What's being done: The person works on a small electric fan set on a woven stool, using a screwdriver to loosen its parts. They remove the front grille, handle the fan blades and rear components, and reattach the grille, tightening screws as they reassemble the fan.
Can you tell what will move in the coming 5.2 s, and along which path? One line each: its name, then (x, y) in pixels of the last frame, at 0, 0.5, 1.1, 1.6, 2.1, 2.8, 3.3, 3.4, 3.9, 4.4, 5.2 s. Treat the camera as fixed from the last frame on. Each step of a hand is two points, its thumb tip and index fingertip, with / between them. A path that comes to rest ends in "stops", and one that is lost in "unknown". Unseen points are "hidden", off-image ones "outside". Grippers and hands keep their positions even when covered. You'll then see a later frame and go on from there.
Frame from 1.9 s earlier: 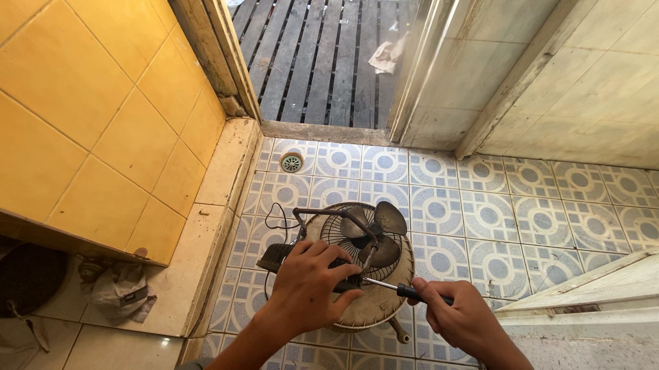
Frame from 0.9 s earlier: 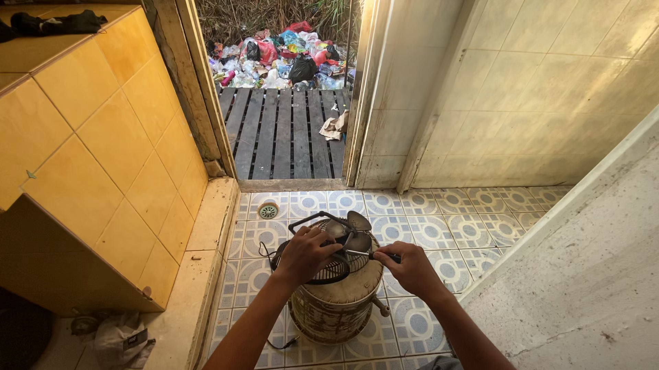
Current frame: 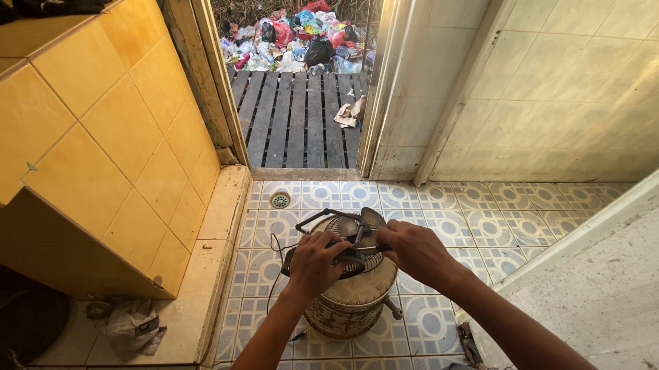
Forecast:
black fan body with rear grille and stand: (325, 255) (323, 256) (326, 257) (326, 257) (328, 258) (330, 260) (333, 259) (332, 259) (331, 259) (337, 262) (339, 261)
black-handled screwdriver: (378, 248) (386, 255) (374, 269) (376, 264) (376, 261) (373, 275) (374, 267) (373, 266) (368, 257) (375, 261) (370, 253)
left hand: (343, 263)/(348, 246) (344, 267)/(350, 248) (342, 267)/(350, 250) (346, 265)/(346, 247) (333, 261)/(347, 251) (338, 275)/(341, 255) (320, 255)/(331, 243) (318, 256)/(328, 242) (312, 256)/(321, 239) (326, 259)/(330, 241) (338, 258)/(353, 231)
right hand: (383, 254)/(386, 246) (392, 263)/(398, 257) (373, 270)/(374, 272) (355, 256)/(360, 253) (354, 259)/(358, 266) (358, 250)/(366, 260) (357, 250)/(360, 261) (356, 249)/(359, 262) (345, 241)/(347, 250) (358, 237)/(358, 248) (352, 244)/(358, 245)

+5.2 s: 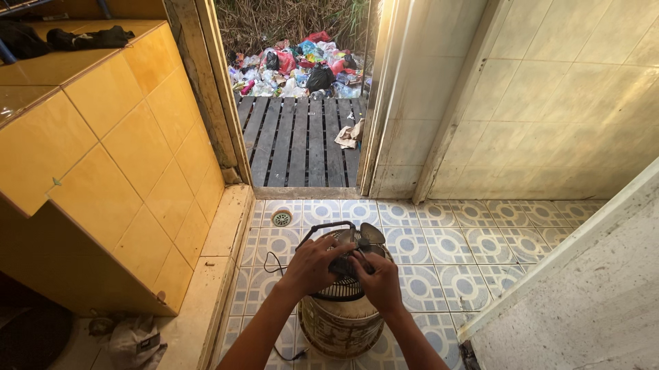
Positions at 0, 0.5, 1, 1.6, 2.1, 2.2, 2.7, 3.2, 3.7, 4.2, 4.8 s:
black fan body with rear grille and stand: (339, 275) (339, 275) (334, 274) (334, 274) (324, 269) (325, 269) (324, 272) (333, 270) (332, 271) (318, 284) (324, 289)
black-handled screwdriver: (369, 267) (381, 266) (376, 286) (371, 296) (376, 283) (372, 283) (377, 274) (376, 265) (368, 257) (359, 254) (356, 264)
left hand: (338, 272)/(352, 245) (338, 271)/(352, 245) (334, 268)/(352, 245) (327, 261)/(347, 243) (301, 248)/(301, 229) (300, 248)/(296, 231) (293, 261)/(296, 257) (308, 259)/(305, 261) (298, 249)/(302, 240) (281, 270)/(296, 264) (312, 278)/(314, 267)
right hand: (351, 258)/(357, 260) (362, 252)/(358, 251) (368, 281)/(371, 287) (352, 303)/(353, 294) (353, 283)/(357, 271) (349, 283)/(350, 279) (359, 275)/(362, 262) (366, 264)/(372, 274) (356, 264)/(357, 255) (344, 280)/(340, 260) (334, 294)/(342, 264)

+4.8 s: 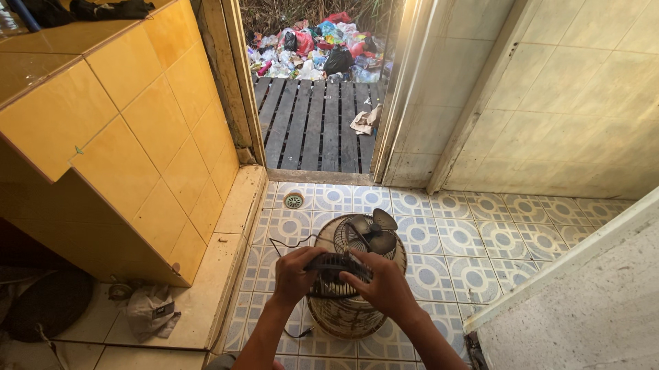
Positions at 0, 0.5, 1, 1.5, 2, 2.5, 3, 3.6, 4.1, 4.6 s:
black fan body with rear grille and stand: (334, 272) (324, 266) (342, 261) (349, 257) (340, 251) (342, 255) (340, 252) (344, 256) (346, 257) (332, 248)
black-handled screwdriver: (367, 250) (368, 256) (368, 249) (374, 250) (375, 257) (375, 268) (385, 283) (384, 262) (386, 265) (382, 260)
left hand: (321, 261)/(324, 250) (306, 260)/(307, 250) (321, 271)/(322, 252) (337, 269)/(344, 230) (320, 264)/(335, 237) (339, 270)/(341, 246) (334, 268)/(340, 243) (337, 273)/(340, 246) (335, 269)/(342, 248) (328, 248)/(336, 235)
right hand: (343, 277)/(352, 249) (346, 247)/(345, 238) (369, 240)/(352, 239) (369, 250)/(363, 240) (371, 259)/(363, 247) (365, 266)/(365, 259) (381, 286)/(376, 273) (386, 270)/(375, 259) (388, 275)/(378, 263) (381, 268)/(376, 256)

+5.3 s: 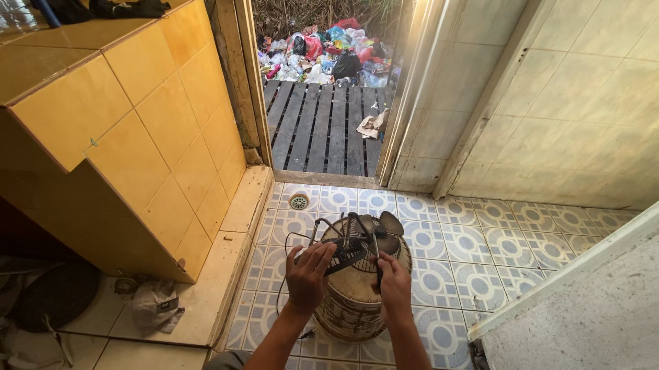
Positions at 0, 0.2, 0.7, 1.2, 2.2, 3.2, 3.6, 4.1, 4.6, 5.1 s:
black fan body with rear grille and stand: (340, 254) (343, 248) (324, 245) (325, 231) (335, 251) (316, 256) (321, 257) (320, 263) stops
black-handled screwdriver: (379, 263) (374, 260) (350, 250) (356, 247) (369, 245) (354, 240) (374, 271) (373, 292) stops
left hand: (324, 264)/(333, 243) (323, 258)/(328, 236) (301, 256)/(310, 232) (314, 245)/(313, 220) (319, 268)/(324, 241) (330, 270)/(329, 243) (341, 276)/(343, 251) (342, 287)/(344, 262) (351, 287)/(345, 264) (354, 287)/(346, 264)
right hand: (383, 261)/(377, 254) (378, 252)/(372, 247) (352, 240)/(346, 234) (357, 243)/(353, 235) (360, 244)/(363, 243) (344, 234)/(347, 227) (370, 273)/(370, 263) (371, 295)/(368, 286) stops

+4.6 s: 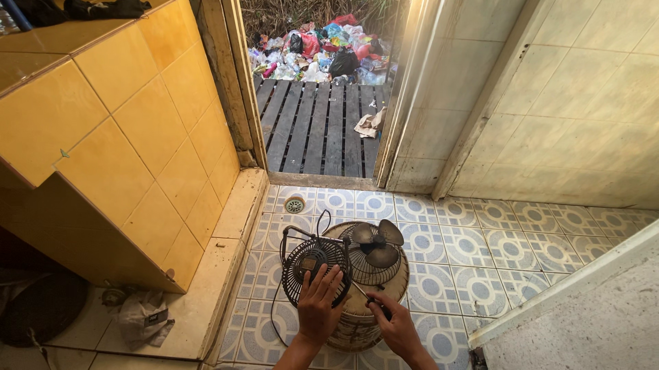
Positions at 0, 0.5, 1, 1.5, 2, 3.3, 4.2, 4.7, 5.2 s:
black-handled screwdriver: (372, 300) (372, 298) (377, 285) (375, 285) (378, 283) (382, 286) (384, 274) stops
right hand: (372, 305)/(367, 293) (373, 304)/(368, 294) (379, 283)/(373, 283) (372, 281)/(375, 294) (376, 283)/(388, 290) (400, 272)/(403, 289) (403, 266)/(403, 261) (401, 273)/(408, 263) (397, 269)/(397, 272)

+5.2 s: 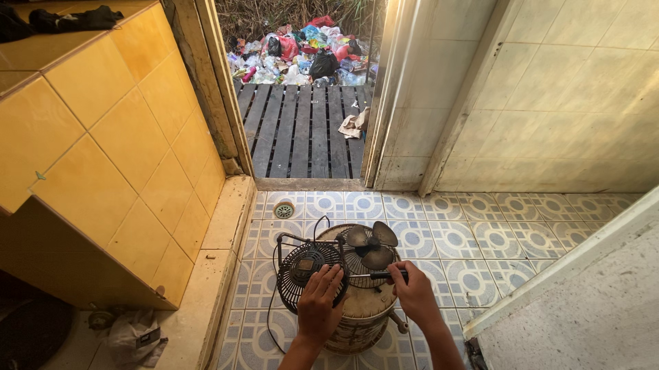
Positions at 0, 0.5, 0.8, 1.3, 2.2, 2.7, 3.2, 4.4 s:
right hand: (391, 268)/(390, 271) (384, 275)/(387, 270) (378, 278)/(391, 256) (383, 280)/(387, 264) (387, 276)/(388, 272) (385, 276)/(386, 278) (386, 277)/(386, 276) (382, 280)/(384, 269)

